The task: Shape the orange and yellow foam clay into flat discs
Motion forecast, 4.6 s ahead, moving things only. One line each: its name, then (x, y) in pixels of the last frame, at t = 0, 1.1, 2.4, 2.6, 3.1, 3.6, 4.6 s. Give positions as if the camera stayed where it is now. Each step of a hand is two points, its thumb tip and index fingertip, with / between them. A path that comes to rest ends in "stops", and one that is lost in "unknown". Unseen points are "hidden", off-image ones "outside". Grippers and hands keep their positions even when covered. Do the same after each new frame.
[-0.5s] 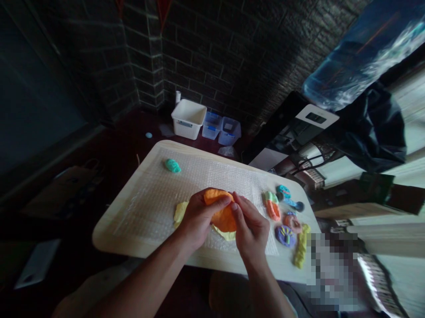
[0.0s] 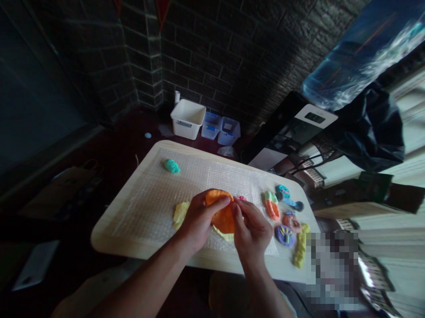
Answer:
orange foam clay disc: (222, 213) (224, 218) (227, 217) (225, 220) (227, 222) (230, 221) (228, 224)
left hand: (232, 197)/(228, 198) (230, 199)/(229, 204) (231, 200)/(228, 204) (231, 201)/(227, 208) (233, 201)/(232, 209) (235, 202)/(237, 205) (233, 204)/(232, 213)

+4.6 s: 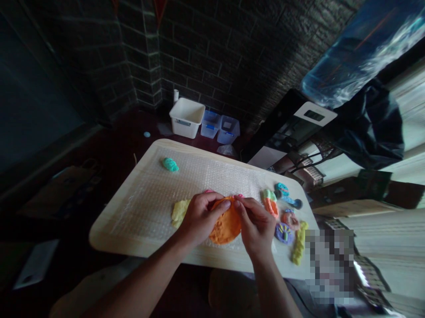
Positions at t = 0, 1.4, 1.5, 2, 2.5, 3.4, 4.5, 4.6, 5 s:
orange foam clay disc: (225, 222) (226, 222) (227, 223) (226, 223) (226, 221) (227, 216) (228, 188) (229, 190) (230, 199)
left hand: (231, 201)/(229, 210) (231, 204)/(232, 209) (232, 204)/(232, 209) (229, 203)/(230, 208) (231, 201)/(230, 205) (233, 203)/(231, 202) (228, 195)/(222, 186) (231, 198)/(224, 186) (237, 202)/(230, 192)
right hand: (236, 204)/(232, 200) (235, 205)/(232, 200) (234, 206)/(231, 204) (233, 206)/(228, 205) (236, 203)/(231, 203) (238, 201)/(233, 200) (243, 199)/(238, 190) (240, 199)/(238, 188) (247, 200)/(242, 195)

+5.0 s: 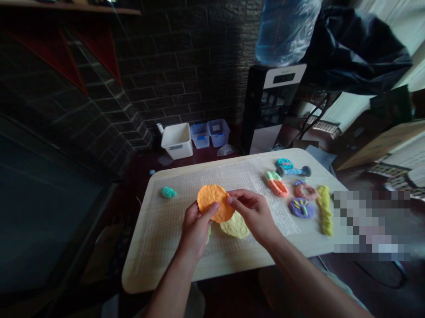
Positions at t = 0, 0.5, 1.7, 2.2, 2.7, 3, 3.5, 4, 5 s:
orange foam clay disc: (216, 202) (214, 206) (224, 219) (221, 219) (216, 220) (220, 221) (222, 227) (225, 222) (220, 226)
left hand: (221, 202)/(218, 194) (218, 204)/(217, 202) (223, 210)/(222, 203) (220, 205)/(222, 203) (214, 203)/(218, 204) (219, 205)/(223, 205) (221, 206)/(224, 205) (219, 203)/(223, 201) (219, 204)/(222, 204)
right hand: (228, 197)/(226, 193) (226, 206)/(224, 205) (226, 206)/(222, 199) (228, 213)/(219, 197) (222, 213)/(217, 196) (223, 213)/(217, 195) (223, 213)/(213, 201) (227, 209)/(218, 197) (224, 214)/(219, 199)

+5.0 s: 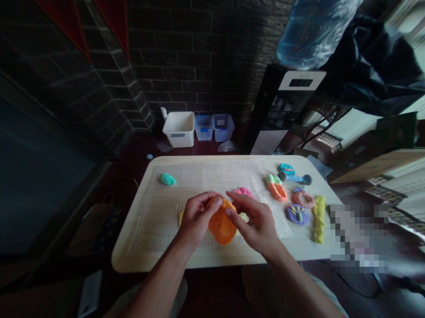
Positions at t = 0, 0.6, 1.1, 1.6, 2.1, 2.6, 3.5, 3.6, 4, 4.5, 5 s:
orange foam clay disc: (222, 222) (222, 216) (223, 215) (223, 215) (217, 216) (216, 213) (222, 213) (222, 213) (218, 214) (220, 213) (224, 213)
left hand: (224, 200)/(226, 201) (226, 200)/(225, 202) (226, 198)/(225, 199) (227, 198)/(226, 199) (225, 199)/(222, 198) (219, 194)/(218, 197) (227, 197)/(225, 198) (227, 197)/(224, 197) (225, 199)/(221, 196) (226, 200)/(221, 198) (230, 198)/(227, 198)
right hand: (227, 211)/(224, 194) (229, 210)/(227, 191) (230, 207)/(225, 192) (231, 205)/(226, 190) (225, 212)/(218, 188) (224, 209)/(221, 188) (228, 204)/(224, 191) (228, 205)/(223, 190) (225, 210)/(218, 190) (225, 204)/(219, 192) (229, 200)/(223, 193)

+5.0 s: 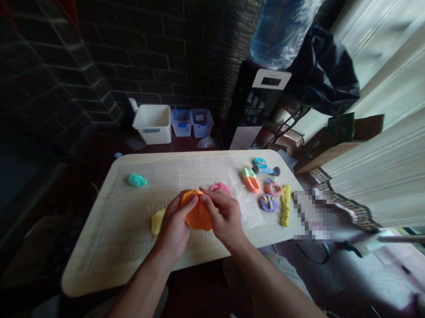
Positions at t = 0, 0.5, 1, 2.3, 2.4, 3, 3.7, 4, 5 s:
orange foam clay disc: (197, 210) (188, 214) (195, 211) (193, 209) (193, 210) (186, 212) (191, 215) (198, 218) (199, 215)
left hand: (202, 195)/(200, 194) (194, 195)/(193, 196) (198, 195)/(196, 195) (196, 194)/(195, 194) (197, 194)/(196, 194) (193, 196)/(192, 195) (195, 196)/(196, 200) (198, 198)/(201, 201) (201, 197)/(203, 202)
right hand: (202, 197)/(195, 190) (196, 206)/(186, 188) (200, 198)/(192, 194) (199, 200)/(193, 190) (199, 202)/(194, 189) (195, 206)/(187, 191) (197, 207)/(191, 188) (199, 203)/(194, 190) (201, 199)/(195, 194)

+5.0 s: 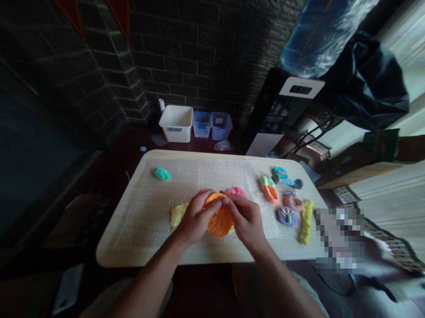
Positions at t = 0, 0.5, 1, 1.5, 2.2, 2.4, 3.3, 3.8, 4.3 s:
orange foam clay disc: (219, 216) (218, 217) (217, 208) (214, 207) (218, 211) (219, 214) (217, 218) (212, 216) (213, 207)
left hand: (222, 199)/(224, 204) (224, 199)/(224, 200) (218, 191)/(217, 194) (217, 190)/(216, 193) (218, 193)/(218, 199) (221, 196)/(220, 203) (221, 197)/(219, 205) (216, 194)/(214, 202) (213, 189)/(211, 197)
right hand: (223, 200)/(216, 195) (224, 199)/(216, 194) (223, 199)/(216, 188) (222, 205)/(220, 186) (223, 200)/(219, 188) (224, 200)/(218, 190) (223, 204)/(217, 190) (219, 209)/(214, 184) (219, 207)/(218, 185)

